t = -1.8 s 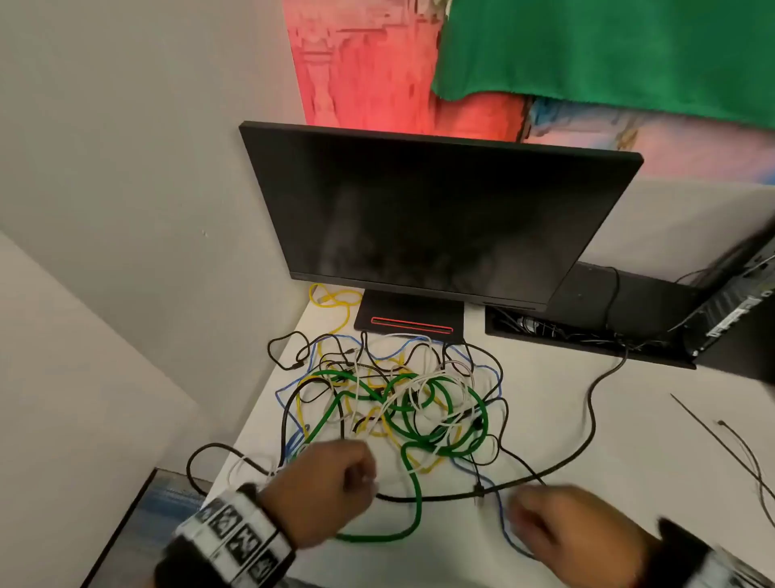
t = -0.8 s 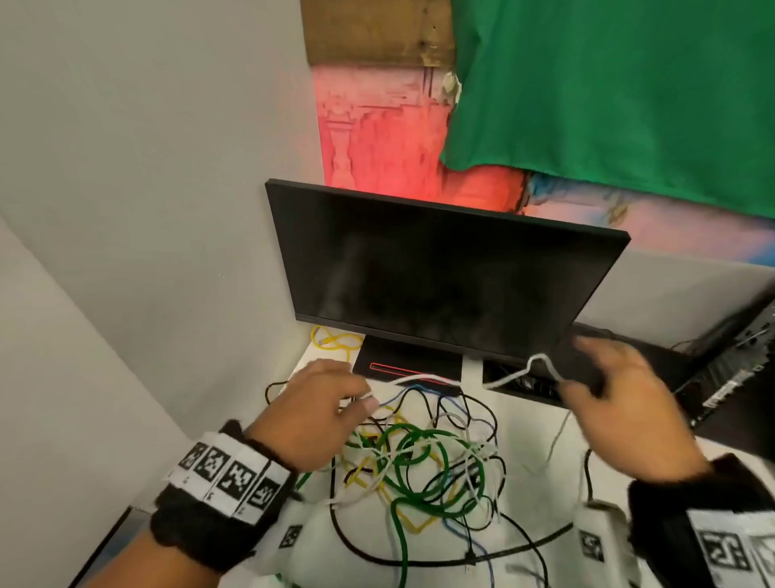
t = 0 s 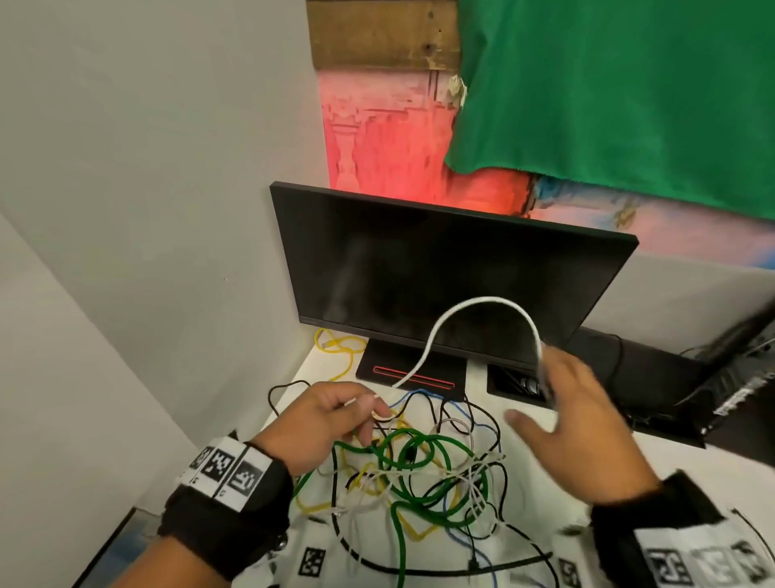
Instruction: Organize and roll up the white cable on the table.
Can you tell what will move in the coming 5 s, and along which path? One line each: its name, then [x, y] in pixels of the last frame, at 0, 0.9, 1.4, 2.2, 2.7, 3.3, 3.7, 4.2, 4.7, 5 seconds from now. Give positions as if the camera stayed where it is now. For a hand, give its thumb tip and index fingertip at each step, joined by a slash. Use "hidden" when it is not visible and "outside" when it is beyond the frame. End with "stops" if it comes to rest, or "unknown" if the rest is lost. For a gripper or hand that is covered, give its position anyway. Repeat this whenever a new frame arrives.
white cable: [442, 321] [454, 344] [456, 393] [419, 429] [426, 430] [418, 442] [420, 409] [361, 419] [403, 424] [406, 454]
left hand: [371, 397]/[389, 417] [390, 419]/[384, 430] [358, 396]/[372, 412] [416, 416]/[423, 443] [422, 441]/[417, 436] [401, 443]/[405, 436] [398, 390]/[410, 404] [344, 347]/[364, 362] [381, 387]/[371, 418] [384, 422]/[369, 449]
right hand: [504, 412]/[533, 343] [488, 392]/[495, 394] [542, 403]/[547, 406] [424, 421]/[422, 442] [436, 414]/[436, 439] [429, 413]/[429, 445] [430, 423]/[435, 437] [414, 482]/[426, 495] [423, 421]/[455, 445] [495, 397]/[510, 406]

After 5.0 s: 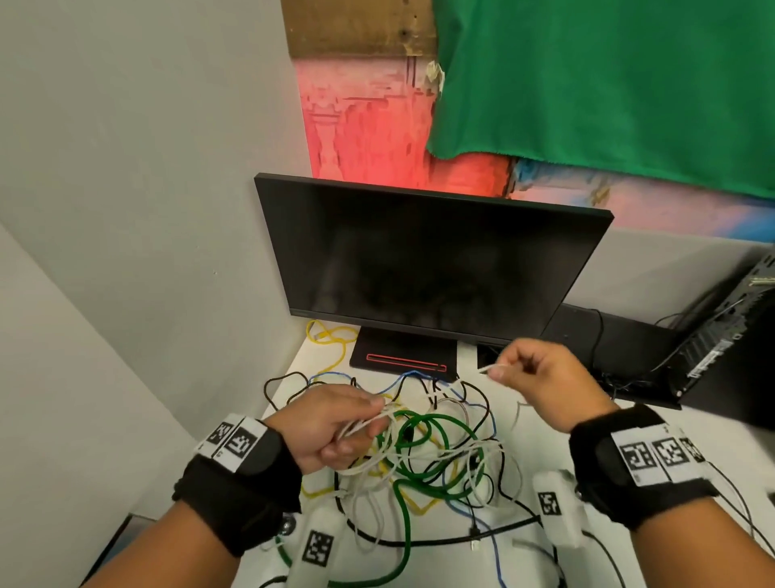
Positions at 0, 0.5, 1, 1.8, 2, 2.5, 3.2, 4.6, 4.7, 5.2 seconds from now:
white cable: [406, 430] [389, 378] [425, 403] [369, 335] [369, 335] [374, 362] [396, 373] [407, 288] [403, 291] [337, 229]
left hand: [384, 399]/[371, 426] [368, 341]/[383, 357] [428, 381]/[435, 417] [328, 301]/[333, 332] [328, 294]/[336, 323] [382, 323]/[394, 348] [376, 339]/[369, 367] [381, 222]/[382, 247] [392, 219]/[392, 245] [248, 109]/[250, 132]
right hand: [487, 370]/[502, 378] [448, 409]/[447, 419] [420, 409]/[436, 403] [460, 410]/[470, 372] [434, 389]/[434, 393] [389, 415]/[408, 432] [438, 412]/[446, 400] [407, 337]/[477, 367] [397, 344]/[446, 367] [488, 431]/[486, 438]

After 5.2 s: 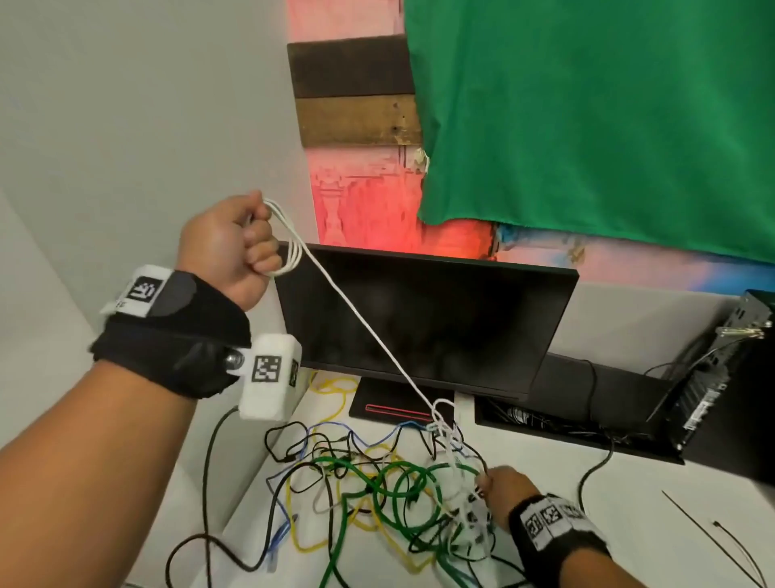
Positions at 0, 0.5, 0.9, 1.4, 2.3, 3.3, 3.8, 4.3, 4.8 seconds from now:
white cable: [333, 289] [361, 299] [340, 306] [385, 396] [359, 376] [372, 318] [367, 343] [375, 337] [374, 338]
left hand: [261, 199]/[261, 218] [324, 247]/[325, 268] [305, 259]/[319, 280] [397, 364]/[398, 398] [339, 302]/[338, 333] [346, 245]/[343, 276] [329, 262]/[326, 293] [308, 277]/[301, 300] [304, 281]/[296, 304]
right hand: [481, 483]/[481, 491] [472, 363]/[484, 335] [454, 374]/[449, 385] [388, 393]/[391, 417] [396, 470]/[391, 449] [391, 386]/[376, 370] [405, 371]/[411, 370] [436, 379]/[432, 361] [433, 360]/[441, 406]

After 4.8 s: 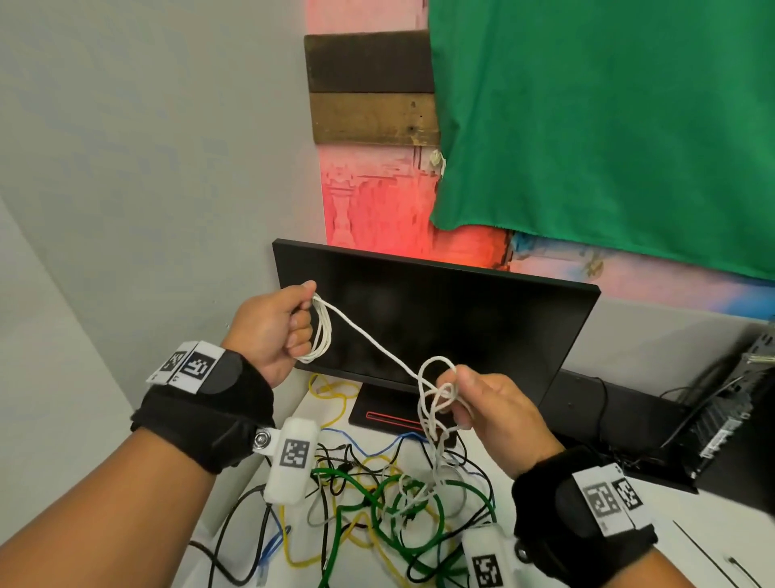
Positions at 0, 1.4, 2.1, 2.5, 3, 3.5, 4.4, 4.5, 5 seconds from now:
white cable: [381, 349] [366, 378] [361, 354] [332, 332] [321, 291] [322, 269] [352, 339] [350, 339] [360, 364]
left hand: [310, 285]/[301, 309] [224, 296]/[216, 315] [343, 296]/[335, 321] [298, 243]/[290, 272] [275, 201]/[269, 228] [272, 200]/[266, 227] [318, 275]/[318, 303] [316, 279]/[317, 309] [372, 343]/[387, 351]
right hand: [445, 377]/[451, 426] [559, 433]/[586, 480] [416, 405]/[433, 358] [360, 489]/[359, 484] [361, 460]/[365, 488] [473, 480]/[442, 456] [362, 414]/[370, 413] [385, 389]/[386, 398] [367, 426]/[360, 446]

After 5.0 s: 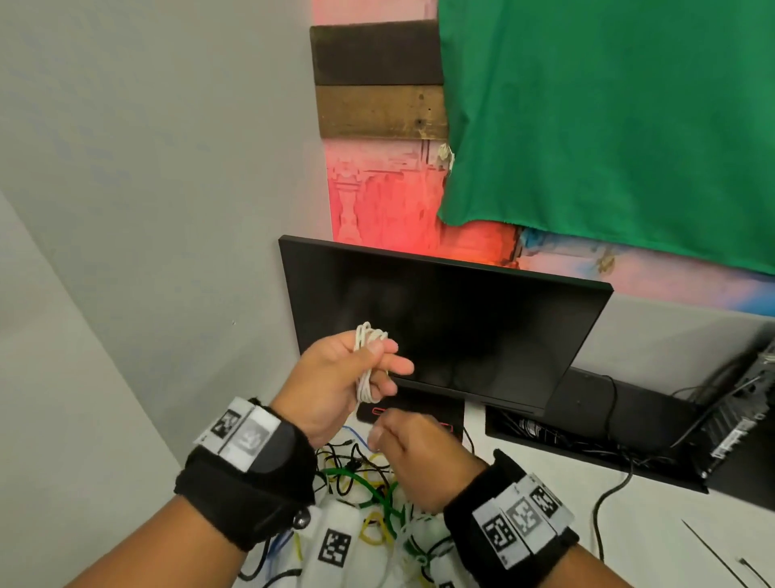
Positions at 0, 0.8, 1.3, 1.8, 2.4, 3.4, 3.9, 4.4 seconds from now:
white cable: [367, 364] [393, 388] [356, 377] [361, 373] [404, 382] [396, 381] [382, 363] [384, 383]
left hand: [380, 343]/[395, 351] [363, 382]/[352, 407] [357, 350]/[341, 380] [360, 354]/[349, 383] [390, 361]/[379, 413] [372, 372]/[365, 401] [352, 343]/[355, 370] [375, 367]/[359, 395]
right hand: [374, 426]/[367, 446] [490, 385]/[488, 401] [410, 410]/[414, 378] [412, 416]/[414, 398] [425, 385]/[417, 387] [445, 372]/[428, 393] [419, 398]/[425, 403] [411, 394]/[405, 413]

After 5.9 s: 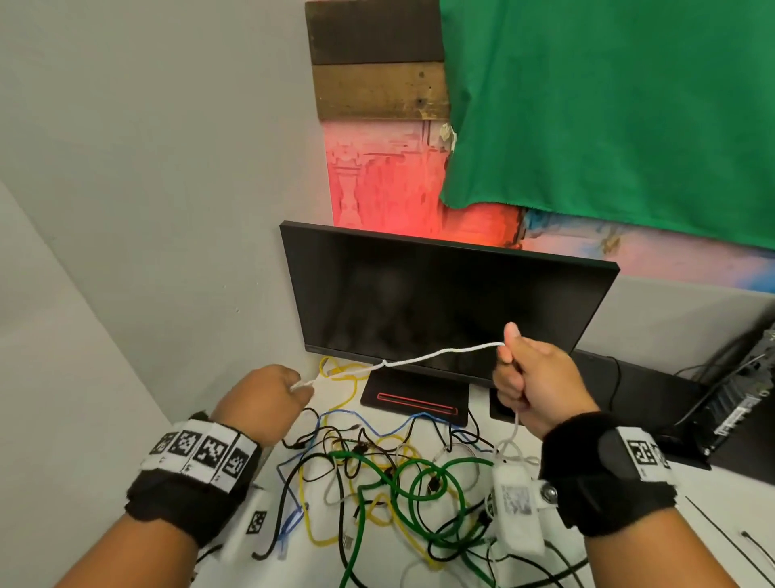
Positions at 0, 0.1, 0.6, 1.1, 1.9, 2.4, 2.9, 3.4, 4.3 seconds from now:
white cable: [387, 364] [389, 359] [347, 388] [297, 327] [362, 371] [359, 356] [360, 378] [259, 319] [340, 363]
left hand: [311, 386]/[292, 411] [313, 370]/[294, 399] [328, 355]/[312, 392] [304, 303]/[310, 295] [331, 329]/[336, 355] [368, 366]/[381, 353] [349, 369]/[331, 391] [238, 284]/[232, 315] [341, 331]/[322, 358]
right hand: [511, 325]/[506, 360] [492, 349]/[500, 376] [479, 365]/[483, 385] [358, 485]/[374, 492] [418, 392]/[427, 401] [371, 457]/[371, 469] [469, 394]/[460, 405] [537, 468]/[545, 467] [430, 411]/[427, 414]

